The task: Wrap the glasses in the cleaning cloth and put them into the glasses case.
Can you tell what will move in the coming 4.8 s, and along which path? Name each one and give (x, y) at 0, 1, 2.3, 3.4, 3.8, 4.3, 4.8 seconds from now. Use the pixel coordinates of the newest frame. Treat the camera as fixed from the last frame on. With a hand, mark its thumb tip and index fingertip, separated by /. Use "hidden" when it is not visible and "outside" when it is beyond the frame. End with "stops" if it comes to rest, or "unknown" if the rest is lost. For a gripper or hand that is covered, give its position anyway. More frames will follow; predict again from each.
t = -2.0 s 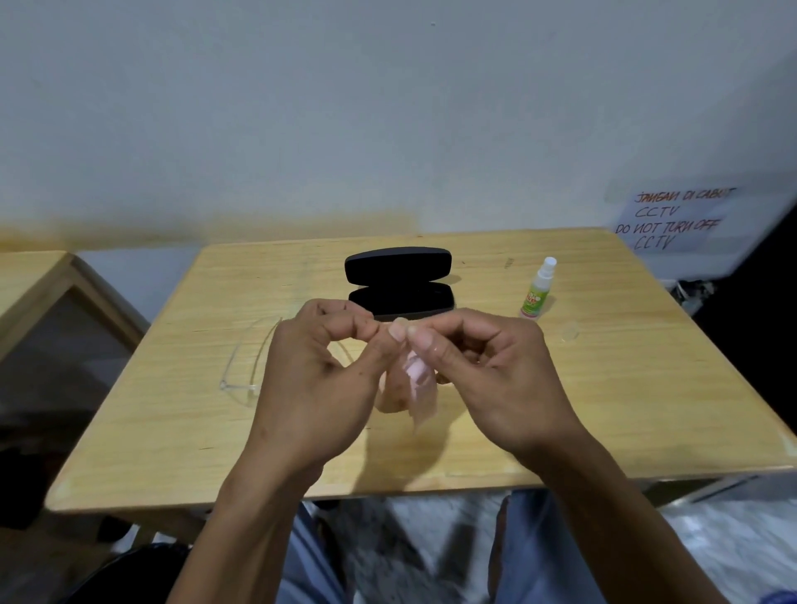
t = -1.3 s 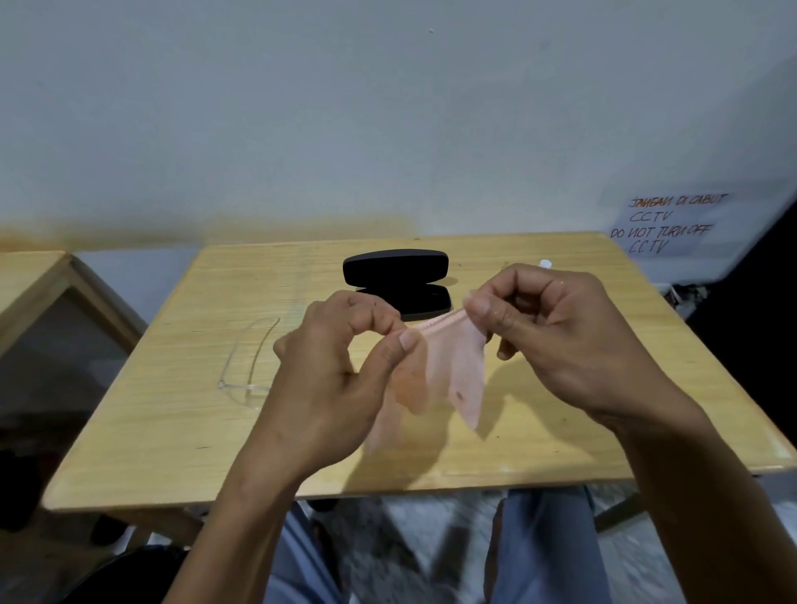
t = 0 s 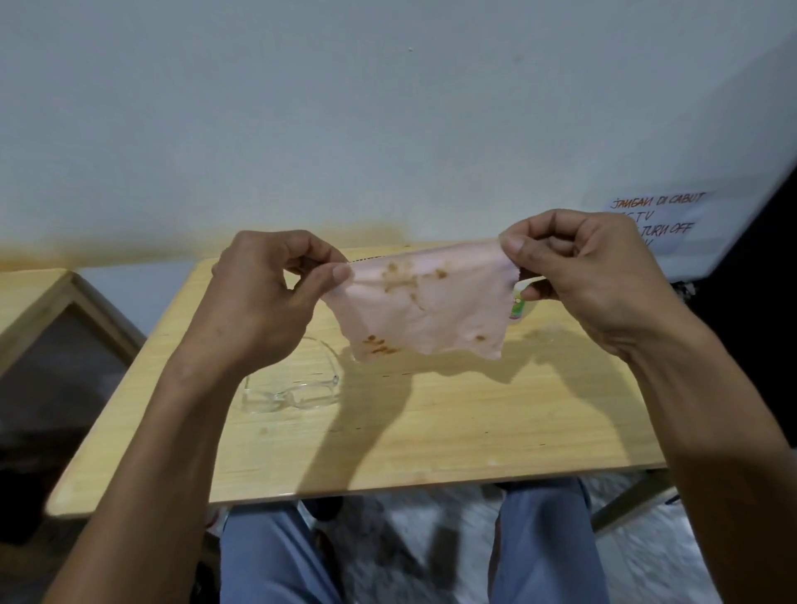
pink cleaning cloth: (423, 301) (488, 372) (411, 311) (444, 389) (444, 398) stops
clear-framed glasses: (290, 395) (290, 395) (290, 395) (290, 395) (290, 395) (278, 396) (368, 383)
left hand: (347, 260)/(348, 272) (460, 306)/(432, 272) (391, 259)/(375, 264) (394, 440)/(393, 444) (355, 408)/(343, 405) (225, 355)/(226, 379) (311, 372)/(308, 370)
right hand: (505, 241)/(504, 244) (438, 277)/(447, 267) (474, 269)/(474, 279) (515, 438)/(516, 439) (478, 405)/(477, 407) (319, 348)/(349, 377) (412, 353)/(417, 350)

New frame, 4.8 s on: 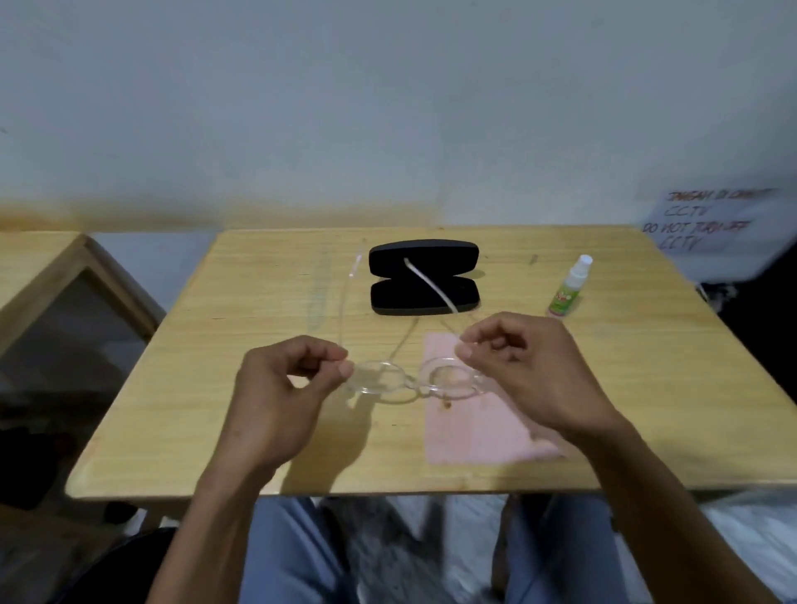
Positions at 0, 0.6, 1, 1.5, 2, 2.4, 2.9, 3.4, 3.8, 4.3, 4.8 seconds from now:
pink cleaning cloth: (479, 411) (479, 411) (479, 411) (479, 411) (489, 396) (497, 408) (496, 413) (494, 419) (493, 418) (499, 393) (500, 390)
clear-framed glasses: (415, 381) (500, 390) (491, 390) (484, 390) stops
left hand: (349, 364)/(347, 362) (432, 385)/(431, 388) (418, 397)/(418, 384) (417, 335)/(414, 335) (431, 330)/(429, 340) (427, 360)/(424, 373) (424, 383)/(427, 402) (445, 449)/(433, 442) (440, 438)/(437, 437) (430, 377)/(428, 388) (436, 365)/(434, 371)
right hand: (460, 349)/(465, 347) (536, 386)/(543, 381) (554, 395)/(551, 375) (525, 331)/(521, 332) (505, 333)/(511, 343) (536, 364)/(535, 372) (542, 374)/(534, 384) (552, 458)/(547, 438) (546, 448)/(551, 447) (545, 384)/(551, 383) (540, 371)/(555, 370)

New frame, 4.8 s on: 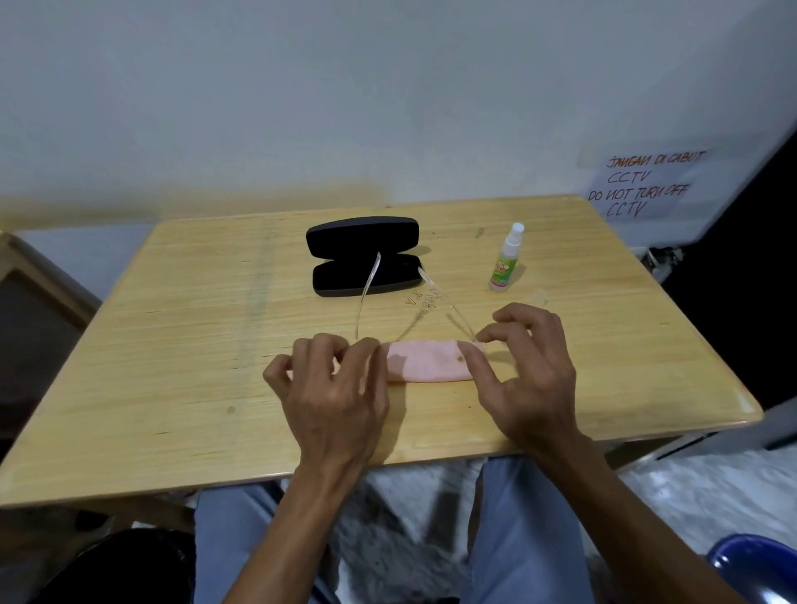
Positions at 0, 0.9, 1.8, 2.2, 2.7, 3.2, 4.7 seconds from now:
pink cleaning cloth: (426, 361) (418, 361) (425, 360) (423, 359) (423, 360) (382, 302) (366, 275)
clear-framed glasses: (421, 357) (418, 362) (425, 361) (423, 363) (423, 365) (382, 306) (366, 278)
left hand: (368, 342)/(367, 349) (365, 346)/(366, 356) (381, 363)/(385, 349) (382, 367)/(384, 354) (388, 370)/(385, 365) (340, 311)/(342, 307) (330, 273)/(333, 275)
right hand: (474, 340)/(488, 338) (462, 360)/(459, 359) (475, 366)/(469, 341) (476, 369)/(476, 358) (476, 369)/(474, 356) (437, 305)/(438, 297) (413, 277)/(410, 270)

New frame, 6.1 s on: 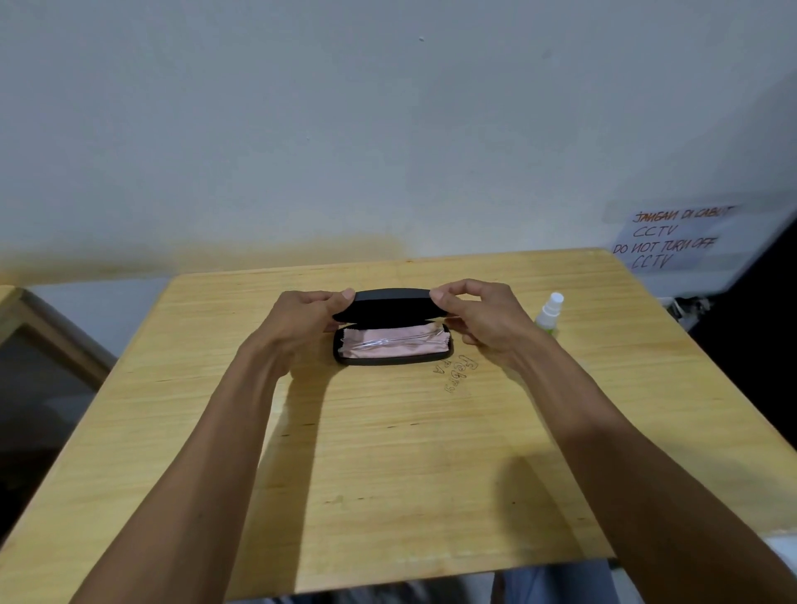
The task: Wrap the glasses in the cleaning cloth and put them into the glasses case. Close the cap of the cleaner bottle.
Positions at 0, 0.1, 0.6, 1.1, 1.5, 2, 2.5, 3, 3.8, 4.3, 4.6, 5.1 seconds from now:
black glasses case: (392, 325) (393, 327) (391, 333) (391, 340) (393, 343) (386, 293) (371, 262) stops
small spray bottle with green label: (548, 315) (548, 315) (548, 315) (548, 315) (548, 315) (548, 315) (548, 315) (548, 315) (548, 315) (548, 315) (551, 322) (523, 352)
clear plastic bottle cap: (576, 370) (576, 370) (576, 370) (576, 370) (576, 370) (576, 370) hidden hidden hidden hidden hidden (589, 353)
left hand: (353, 290)/(354, 302) (353, 293)/(356, 306) (350, 318)/(351, 314) (356, 346)/(348, 317) (361, 357)/(342, 320) (356, 301)/(338, 271) (339, 264)/(326, 243) (342, 271)/(328, 249) (437, 373)/(422, 339) (569, 339)/(539, 308) (566, 335)/(560, 315) (526, 373)/(534, 345)
right hand: (429, 293)/(434, 302) (429, 296)/(433, 302) (436, 318)/(432, 306) (437, 346)/(432, 319) (429, 363)/(433, 322) (420, 304)/(427, 272) (396, 271)/(402, 244) (397, 272)/(404, 246) (552, 371)/(552, 352) (578, 380)/(578, 364) (578, 380)/(577, 366) (592, 363)/(600, 345)

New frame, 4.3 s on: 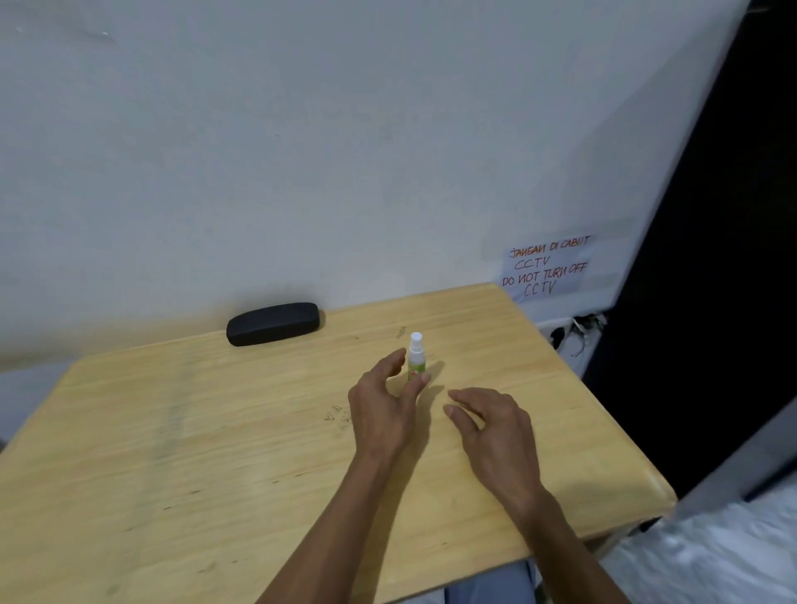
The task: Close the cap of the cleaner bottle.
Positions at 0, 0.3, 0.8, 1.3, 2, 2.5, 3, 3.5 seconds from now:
small spray bottle with green label: (416, 356) (419, 358) (378, 391) (332, 429) (331, 431) (323, 409) (369, 311) (364, 305)
clear plastic bottle cap: hidden hidden (432, 385) (323, 397) (315, 397) (316, 379) (367, 288) (361, 284)
left hand: (427, 372)/(406, 348) (427, 369)/(421, 351) (377, 410)/(375, 384) (324, 449)/(326, 422) (323, 436)/(325, 418) (319, 419)/(316, 404) (295, 381)/(272, 363) (294, 384)/(271, 366)
right hand: (450, 408)/(451, 394) (451, 408)/(451, 395) (430, 393)/(434, 376) (333, 403)/(327, 385) (323, 395)/(313, 378) (312, 395)/(319, 365) (363, 294)/(370, 280) (360, 288)/(363, 276)

